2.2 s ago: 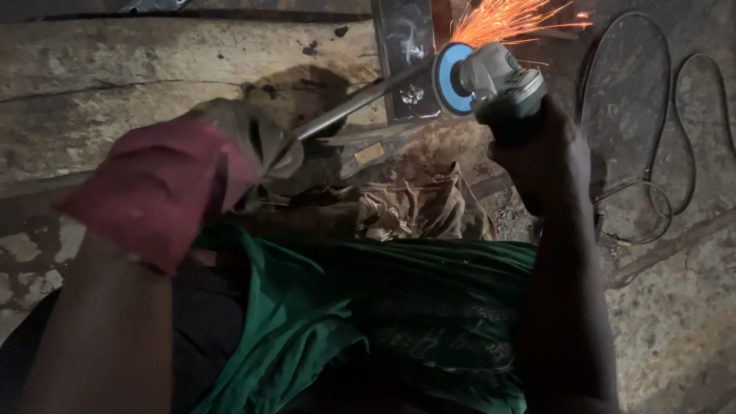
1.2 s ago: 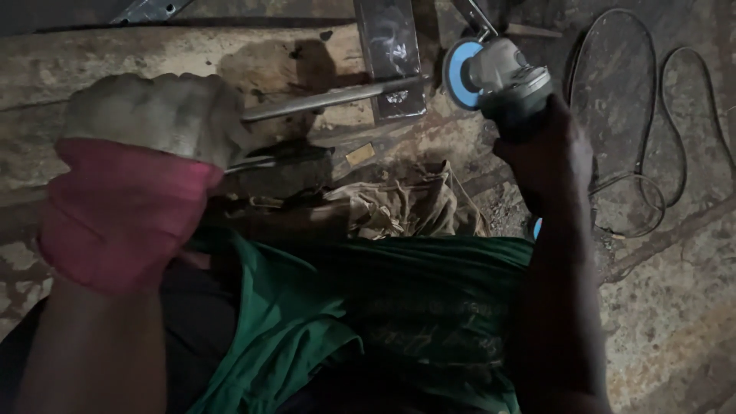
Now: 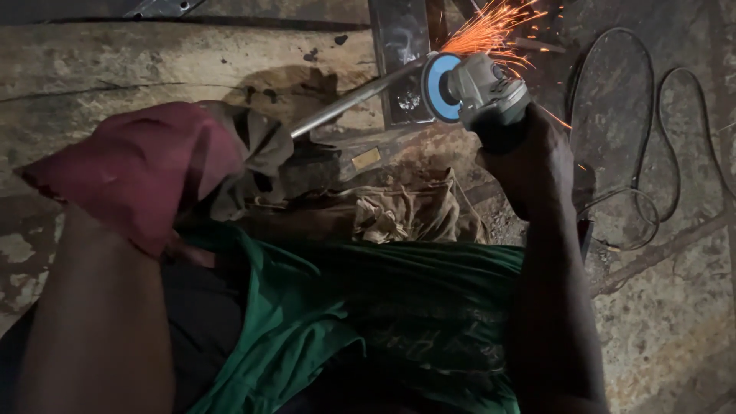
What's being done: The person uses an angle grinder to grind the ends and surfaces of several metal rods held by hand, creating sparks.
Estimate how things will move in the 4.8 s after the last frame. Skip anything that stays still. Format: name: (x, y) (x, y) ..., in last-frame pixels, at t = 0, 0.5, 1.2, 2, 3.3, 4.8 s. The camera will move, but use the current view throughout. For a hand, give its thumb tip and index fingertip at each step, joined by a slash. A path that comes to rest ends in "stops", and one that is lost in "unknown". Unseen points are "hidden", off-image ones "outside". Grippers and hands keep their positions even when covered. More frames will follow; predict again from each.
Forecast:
teal angle grinder with blue disc: (497, 107) (510, 102) (509, 103) (535, 106) (541, 134) (503, 146)
round steel rod: (322, 117) (298, 110) (308, 100) (325, 70) (333, 25) (335, 60)
left hand: (7, 99)/(27, 154) (149, 172)/(161, 189) (145, 153)/(161, 166) (262, 99)/(257, 98) outside (404, 63)/(359, 89)
right hand: (481, 158)/(512, 116) (493, 151)/(527, 115) (491, 150)/(522, 111) (509, 146)/(534, 106) (522, 155)/(521, 136) (485, 173)/(486, 148)

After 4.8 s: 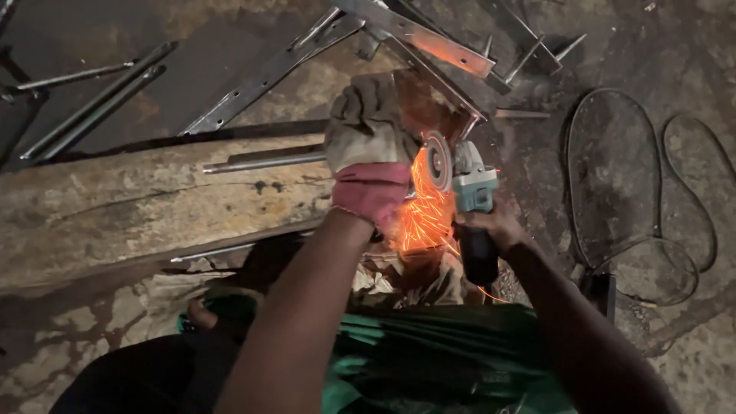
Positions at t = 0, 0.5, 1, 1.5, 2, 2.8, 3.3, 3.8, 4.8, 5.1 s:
teal angle grinder with blue disc: (474, 195) (488, 194) (492, 195) (484, 193) (492, 196) (482, 197) (488, 201) (504, 206) (479, 195) (482, 191)
round steel rod: (316, 158) (321, 154) (320, 153) (328, 149) (322, 164) (321, 165) (318, 162) (312, 170) (299, 174) (307, 163)
left hand: (369, 151)/(338, 174) (357, 113)/(352, 113) (392, 104)/(392, 81) (402, 95)/(399, 55) (389, 121)/(382, 84) (402, 112)/(382, 80) (400, 111)/(388, 94) (408, 102)/(366, 51) (323, 101)/(336, 76) (355, 142)/(361, 135)
right hand: (463, 222)/(461, 200) (475, 221)/(478, 206) (482, 218)/(481, 211) (474, 217)/(475, 204) (481, 221)/(480, 202) (469, 224)/(468, 201) (481, 225)/(478, 203) (494, 235)/(493, 220) (467, 222)/(472, 206) (471, 215)/(473, 200)

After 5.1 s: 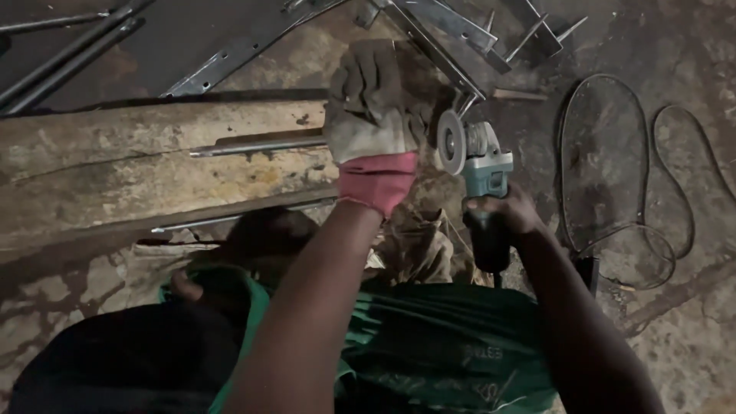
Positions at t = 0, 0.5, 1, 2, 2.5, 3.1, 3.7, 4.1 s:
left hand: (360, 121)/(368, 114) (348, 79)/(365, 59) (391, 98)/(381, 108) (329, 67)/(363, 66) (372, 126)/(358, 144) (395, 64)/(383, 36) (409, 62)/(398, 60) (414, 88)/(394, 86)

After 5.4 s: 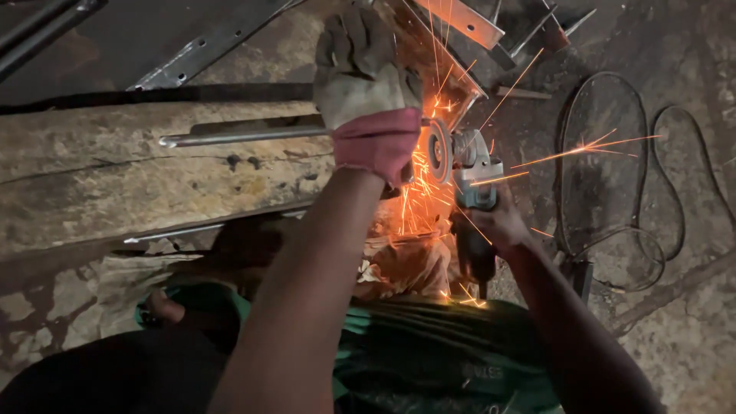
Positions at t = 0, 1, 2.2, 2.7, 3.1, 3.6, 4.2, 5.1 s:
teal angle grinder with blue disc: (476, 187) (467, 177) (476, 169) (481, 172) (488, 163) (484, 170) (493, 172) (487, 169)
left hand: (401, 120)/(401, 102) (357, 72)/(348, 82) (368, 118)/(377, 121) (356, 107)/(375, 96) (328, 77)/(340, 69) (326, 43)/(349, 10) (324, 33)/(339, 6) (313, 17)/(355, 24)
right hand: (460, 214)/(465, 194) (459, 208)/(459, 186) (461, 198)/(461, 170) (470, 197)/(472, 168) (476, 189)/(477, 169) (476, 195)/(482, 171) (481, 200)/(480, 190) (477, 195)/(479, 176)

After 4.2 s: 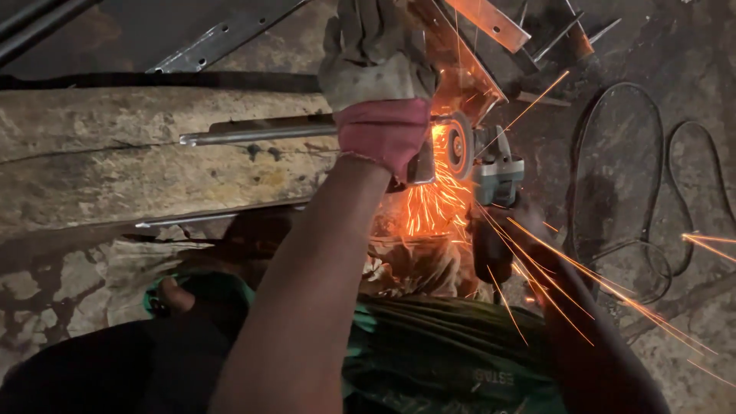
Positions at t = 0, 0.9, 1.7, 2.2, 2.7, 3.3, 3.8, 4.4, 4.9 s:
left hand: (346, 36)/(364, 12) (337, 21)/(380, 30) (344, 76)/(364, 39) (383, 51)/(400, 74) (342, 41)/(356, 47) (440, 68)/(424, 43) (362, 39)/(383, 16) (346, 78)/(362, 52) (377, 69)/(397, 63)
right hand: (482, 211)/(481, 201) (479, 206)/(482, 188) (471, 210)/(481, 183) (484, 211)/(481, 192) (481, 207)/(482, 191) (482, 205)/(480, 185) (471, 200)/(475, 184) (478, 210)/(479, 183) (480, 217)/(482, 198)

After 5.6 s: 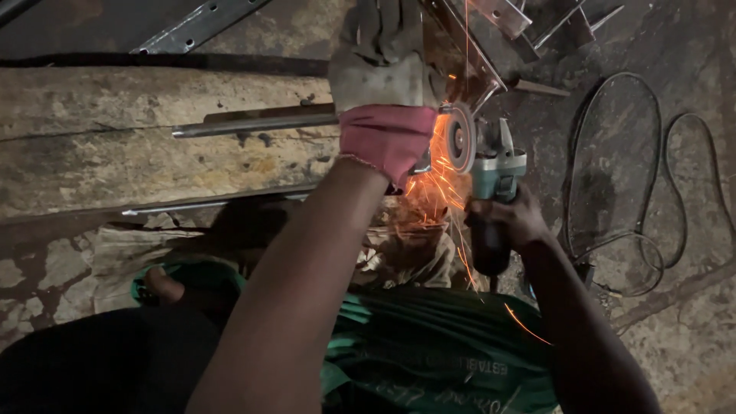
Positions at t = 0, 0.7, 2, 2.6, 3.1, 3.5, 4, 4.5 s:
teal angle grinder with blue disc: (496, 178) (503, 177) (488, 181) (490, 182) (495, 185) (501, 181) (482, 195) (482, 200)
round steel rod: (311, 121) (319, 126) (309, 139) (309, 134) (334, 140) (332, 113) (325, 127) (326, 122)
left hand: (383, 41)/(401, 54) (435, 47)/outside (336, 111)/(373, 88) (362, 88)/(381, 53) (358, 61)/(367, 73) (366, 55)/(387, 23) (357, 36)/(419, 35) (366, 24)/(372, 41)
right hand: (476, 206)/(482, 187) (486, 203)/(488, 186) (478, 206)/(475, 184) (483, 210)/(480, 181) (480, 209)/(483, 188) (484, 208)/(487, 187) (470, 218)/(481, 192) (467, 231)/(465, 209)

